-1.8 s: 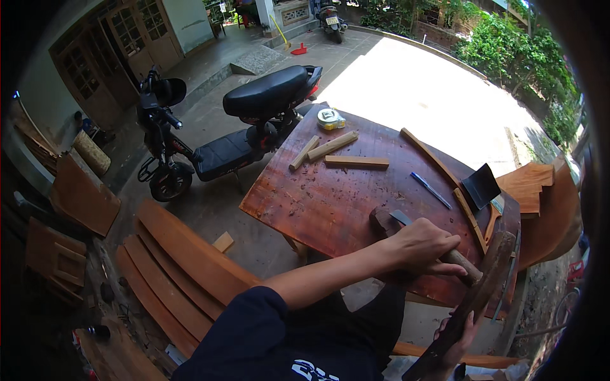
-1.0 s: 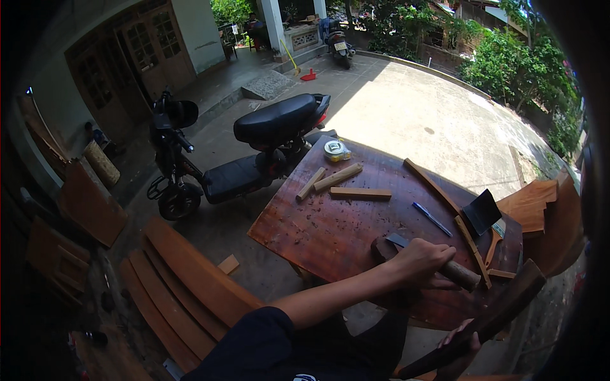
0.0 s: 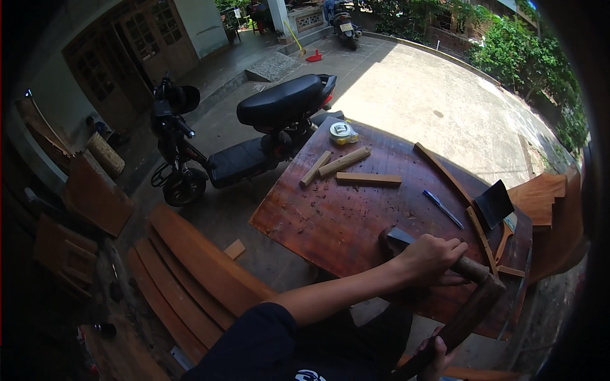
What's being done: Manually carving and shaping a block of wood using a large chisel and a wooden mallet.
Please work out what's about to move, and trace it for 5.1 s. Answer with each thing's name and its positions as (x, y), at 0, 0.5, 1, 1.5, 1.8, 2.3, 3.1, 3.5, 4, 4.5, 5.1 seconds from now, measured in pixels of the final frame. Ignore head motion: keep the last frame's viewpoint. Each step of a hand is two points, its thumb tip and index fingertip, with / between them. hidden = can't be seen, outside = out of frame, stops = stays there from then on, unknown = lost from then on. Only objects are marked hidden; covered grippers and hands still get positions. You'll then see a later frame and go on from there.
large chisel with wooden handle: (446, 258) (444, 255) (439, 257) (444, 255) (444, 257) (445, 256) (447, 257) (450, 252) (450, 246) (444, 242) (438, 234)
long dark wooden mallet: (456, 330) (453, 329) (447, 331) (453, 330) (453, 331) (454, 328) (454, 334) (457, 338) (472, 334) (474, 323) (473, 326)
left hand: (464, 279)/(456, 253) (462, 276)/(454, 252) (460, 276)/(448, 255) (466, 276)/(455, 252) (466, 278)/(456, 253) (466, 278)/(458, 253) (466, 281)/(460, 257) (470, 274)/(466, 251) (475, 267)/(466, 243) (472, 265)/(461, 242) (472, 251)/(454, 233)
right hand: (442, 336)/(445, 329) (436, 333)/(441, 326) (446, 337)/(439, 327) (457, 332)/(440, 331) (458, 332)/(441, 331) (461, 329)/(442, 329) (459, 337)/(445, 327) (459, 344)/(445, 336) (481, 340)/(466, 330) (482, 328)/(482, 313) (470, 329)/(482, 313)

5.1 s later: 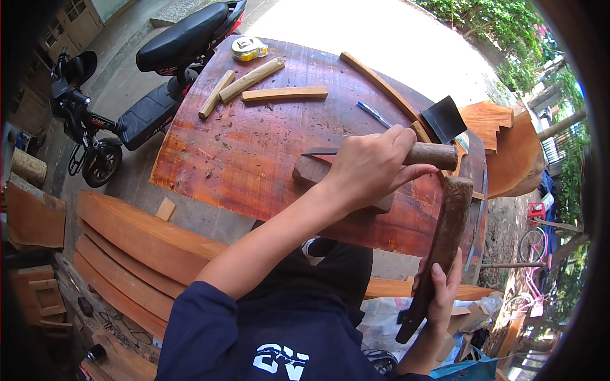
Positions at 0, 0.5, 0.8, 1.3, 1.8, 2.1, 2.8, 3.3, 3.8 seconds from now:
large chisel with wooden handle: (386, 154) (390, 156) (392, 156) (405, 201) (399, 167) (398, 168) (396, 157) (391, 151) (384, 142)
long dark wooden mallet: (442, 259) (491, 268) (489, 266) (485, 269) (482, 270) (479, 269) (472, 268) (455, 262) (441, 253)
left hand: (432, 175)/(406, 152) (435, 176)/(410, 150) (437, 175)/(412, 148) (431, 233)/(411, 198) (435, 195)/(422, 164) (435, 198)/(421, 167) (440, 185)/(416, 155) (438, 178)/(413, 146) (436, 173)/(408, 144)
right hand: (441, 263)/(449, 242) (515, 262)/(500, 235) (514, 263)/(499, 231) (507, 266)/(485, 250) (501, 269)/(479, 255) (497, 269)/(476, 253) (486, 270)/(469, 254) (463, 266)/(458, 248) (452, 261)/(445, 242)

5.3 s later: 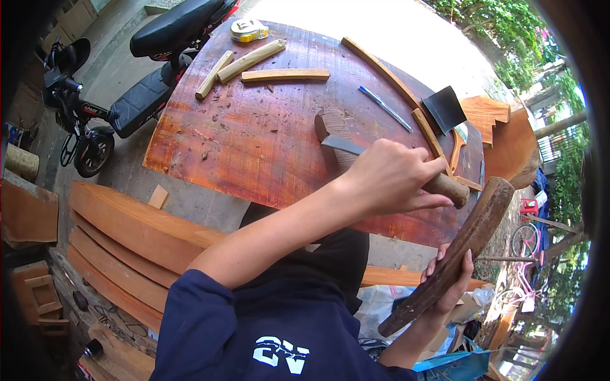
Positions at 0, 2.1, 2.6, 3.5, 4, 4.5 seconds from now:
large chisel with wooden handle: (402, 171) (395, 117) (391, 113) (376, 101) (370, 98) (364, 91)
long dark wooden mallet: (456, 260) (488, 259) (448, 226) (445, 207) (454, 198) (461, 203)
left hand: (445, 204)/(423, 171) (450, 141)/(409, 119) (420, 93)/(402, 111) (401, 83)/(387, 107) (390, 74)/(381, 97) (385, 64)/(381, 88)
right hand: (475, 252)/(449, 254) (508, 256)/(486, 235) (442, 228)/(447, 208) (442, 213)/(445, 189) (463, 193)/(451, 179) (464, 195)/(456, 173)

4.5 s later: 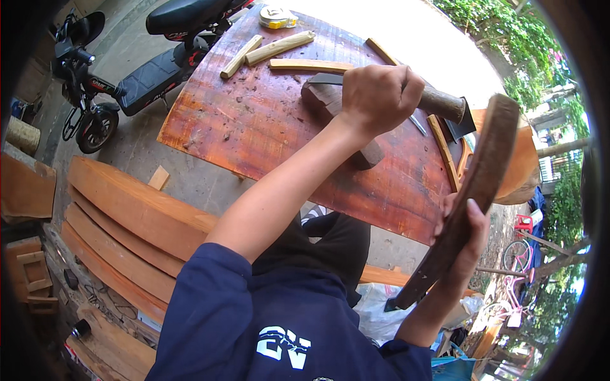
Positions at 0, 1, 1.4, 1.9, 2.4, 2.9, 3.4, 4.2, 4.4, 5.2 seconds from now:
large chisel with wooden handle: (391, 92) (391, 96) (368, 152) (324, 137) (290, 159) (299, 215) (328, 204) (276, 218) (278, 208) (373, 159)
long dark wooden mallet: (469, 208) (491, 228) (461, 231) (447, 235) (435, 232) (430, 224) (431, 231) stops
dark brown wood block: (338, 122) (338, 122) (338, 122) (341, 145) (342, 138) (333, 158) (327, 149) (315, 154) (314, 153) (307, 147)
left hand: (414, 70)/(405, 92) (436, 91)/(409, 99) (413, 199)/(380, 160) (350, 144)/(344, 122) (315, 168)/(303, 148) (325, 229)/(314, 209) (348, 220)/(349, 194) (302, 224)/(295, 201) (302, 213)/(294, 189) (399, 174)/(406, 146)
right hand: (473, 200)/(466, 179) (519, 216)/(508, 178) (480, 224)/(463, 201) (454, 231)/(445, 221) (438, 232)/(437, 217) (431, 224)/(429, 213) (442, 224)/(422, 230) (439, 225)/(421, 230) (438, 225)/(420, 228) (442, 226)/(419, 233)

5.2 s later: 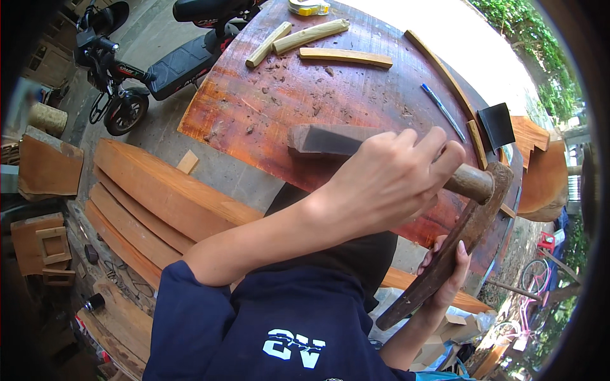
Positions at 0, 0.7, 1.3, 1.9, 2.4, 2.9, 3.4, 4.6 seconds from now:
large chisel with wooden handle: (405, 164) (394, 126) (398, 128) (385, 122) (377, 121) (403, 153) (416, 113) (409, 108)
long dark wooden mallet: (456, 248) (458, 246) (521, 247) (515, 233) (515, 234) (487, 254) (481, 255) (512, 253)
left hand: (432, 183)/(443, 154) (430, 145)/(417, 112) (437, 143)/(418, 111) (428, 140)/(402, 109) (425, 131)/(398, 104) (434, 186)/(424, 146) (457, 145)/(435, 112) (456, 139)/(415, 104)
right hand: (470, 242)/(445, 246) (465, 242)/(454, 236) (560, 239)/(545, 210) (546, 221)/(520, 195) (542, 229)/(513, 212) (510, 249)/(483, 244) (502, 252)/(477, 246) (547, 249)/(521, 227)

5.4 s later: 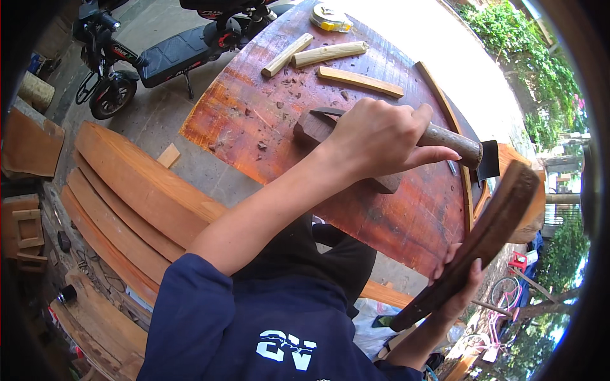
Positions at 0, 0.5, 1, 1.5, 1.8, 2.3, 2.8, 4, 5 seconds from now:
large chisel with wooden handle: (402, 131) (399, 129) (406, 119) (396, 108) (397, 108) (380, 100) (354, 101) (331, 152) (341, 143)
long dark wooden mallet: (472, 254) (470, 260) (496, 268) (476, 247) (489, 250) (513, 252) (449, 228) (439, 227) (434, 228)
left hand: (449, 163)/(408, 130) (446, 160)/(412, 127) (454, 148)/(410, 120) (447, 133)/(403, 106) (448, 132)/(405, 105) (441, 111)/(392, 95) (417, 91)/(371, 95) (368, 165)/(354, 134) (369, 158)/(358, 102)
right hand: (484, 258)/(467, 243) (494, 260)/(473, 244) (510, 265)/(491, 252) (488, 245)/(482, 225) (521, 240)/(499, 217) (547, 229)/(525, 212) (464, 210)/(446, 216) (438, 238)/(446, 209) (433, 240)/(443, 211)

